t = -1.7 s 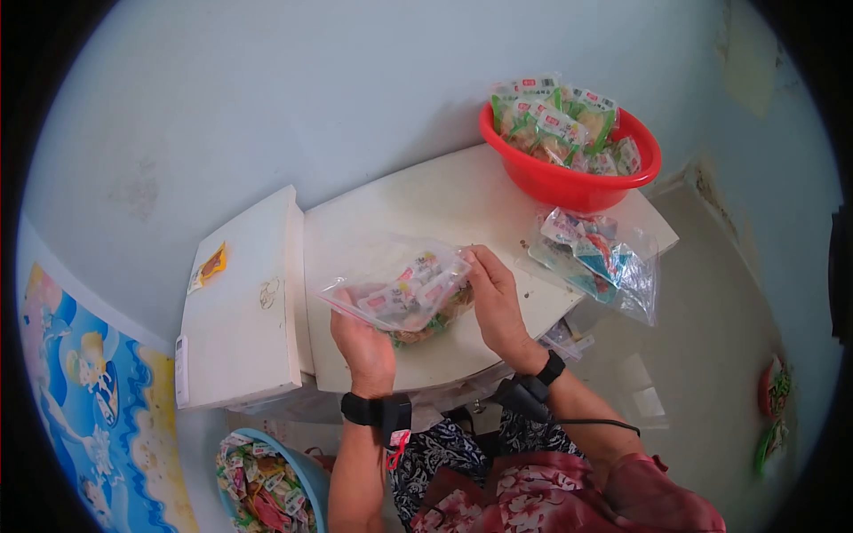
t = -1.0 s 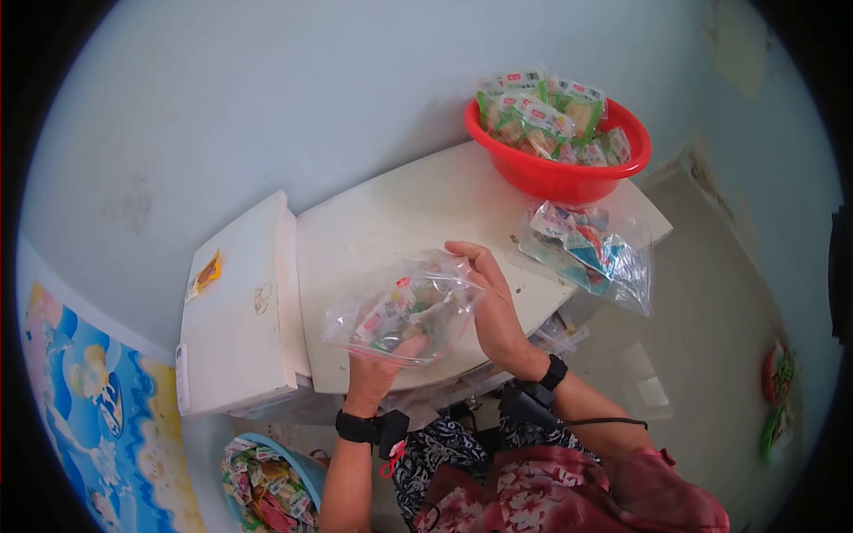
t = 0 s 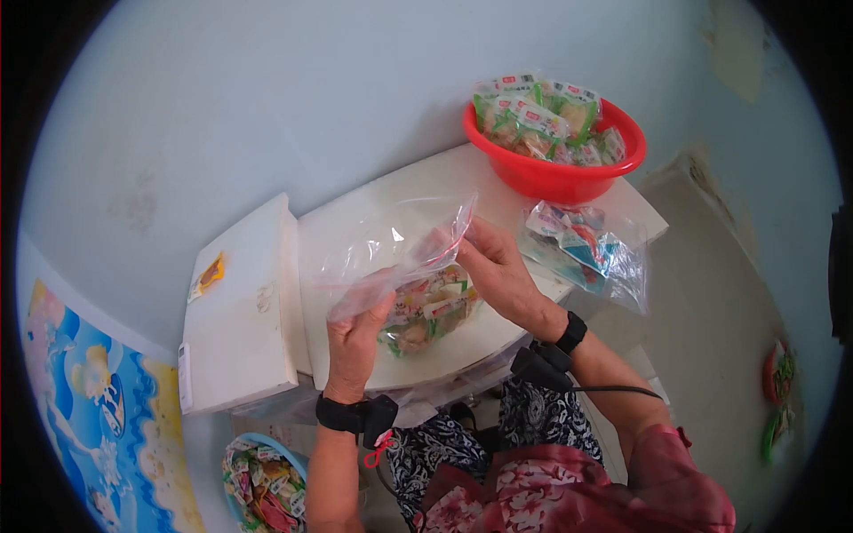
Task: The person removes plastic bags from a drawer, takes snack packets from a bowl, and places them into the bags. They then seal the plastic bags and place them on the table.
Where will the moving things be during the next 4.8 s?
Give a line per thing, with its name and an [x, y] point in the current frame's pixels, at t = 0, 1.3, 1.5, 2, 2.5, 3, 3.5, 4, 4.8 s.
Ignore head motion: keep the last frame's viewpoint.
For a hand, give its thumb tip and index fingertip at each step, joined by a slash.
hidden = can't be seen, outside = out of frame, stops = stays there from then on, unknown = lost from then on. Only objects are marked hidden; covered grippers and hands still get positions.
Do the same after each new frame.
clear zip bag with green snack packets: [411, 284] [396, 305] [396, 306] [408, 319] [408, 325] [396, 326] [393, 320] [430, 317] [408, 297]
left hand: [383, 293]/[390, 271] [308, 228]/[343, 219] [358, 246]/[360, 232] [367, 255]/[377, 260] [355, 240]/[369, 242] [345, 253]/[359, 253] [337, 252]/[351, 249] [356, 258]/[372, 250] [421, 332]/[399, 297]
right hand: [443, 237]/[429, 242] [418, 255]/[393, 251] [424, 259]/[410, 256] [476, 340]/[476, 323] [454, 289]/[462, 288] [455, 288]/[460, 296] [451, 299]/[448, 298] [486, 343]/[449, 263] [445, 282]/[435, 277]

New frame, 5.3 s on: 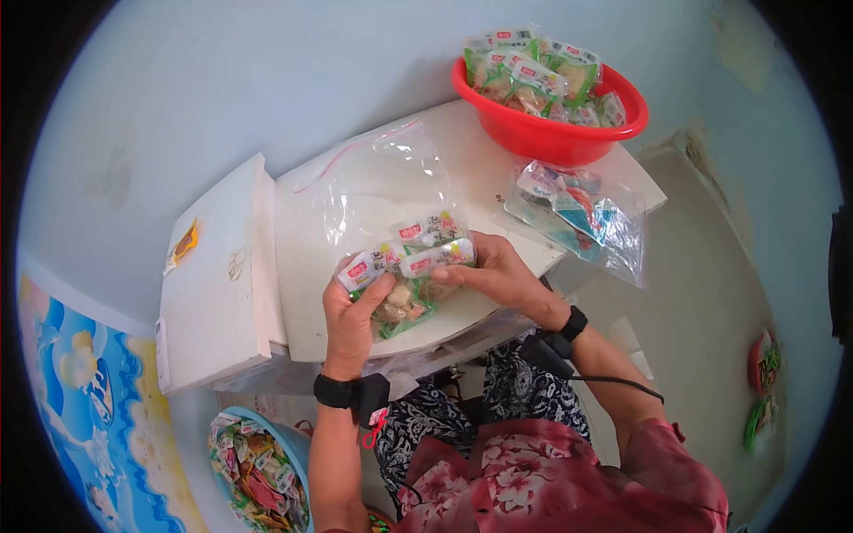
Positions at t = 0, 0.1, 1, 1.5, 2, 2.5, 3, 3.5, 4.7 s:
clear zip bag with green snack packets: [391, 240] [389, 239] [374, 241] [376, 250] [374, 257] [379, 250] [383, 253] [379, 243] [358, 249]
left hand: [388, 277]/[380, 253] [387, 279]/[377, 250] [328, 253]/[357, 247] [334, 253]/[362, 251] [332, 261]/[357, 256] [346, 264]/[367, 254] [347, 263]/[361, 249] [306, 242]/[297, 217] [263, 267]/[241, 270]
right hand: [437, 279]/[427, 242] [435, 272]/[427, 245] [442, 232]/[430, 208] [438, 276]/[433, 261] [440, 272]/[434, 264] [444, 264]/[442, 198] [434, 277]/[423, 190] [431, 206]/[445, 98] [476, 154]/[476, 144]

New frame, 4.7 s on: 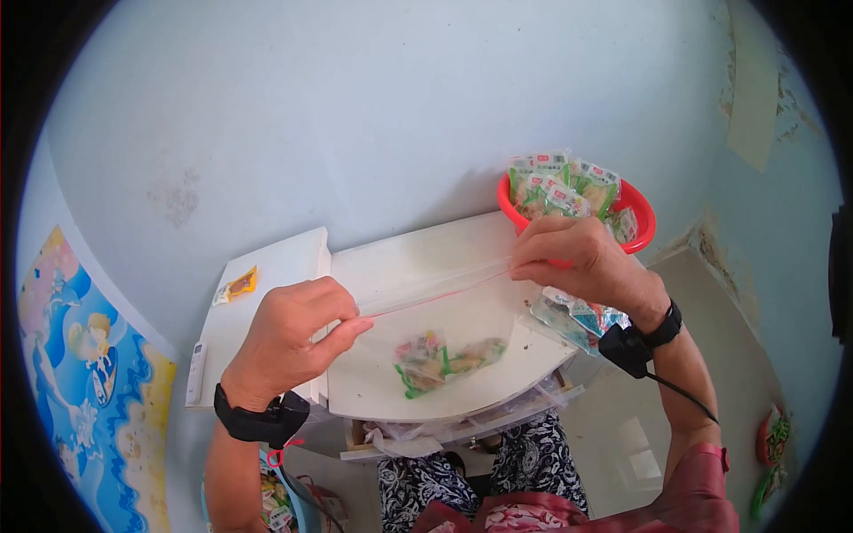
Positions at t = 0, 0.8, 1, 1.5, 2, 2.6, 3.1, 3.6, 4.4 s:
clear zip bag with green snack packets: [440, 326] [445, 332] [451, 337] [454, 338] [444, 331] [448, 326] [457, 362] [454, 369] [445, 370]
left hand: [363, 326]/[346, 324] [361, 321]/[366, 307] [357, 317]/[370, 320] [411, 366]/[408, 344] [403, 344]/[408, 338] [406, 338]/[411, 336] [413, 358]/[397, 323] [417, 383]/[414, 357] [426, 397]/[417, 377]
right hand: [521, 275]/[522, 268] [523, 281]/[520, 271] [522, 283]/[523, 284] [521, 277]/[517, 280] [504, 339]/[491, 320] [512, 320]/[500, 341] [504, 344]/[511, 361] [501, 354]/[515, 356] [508, 382]/[491, 351]

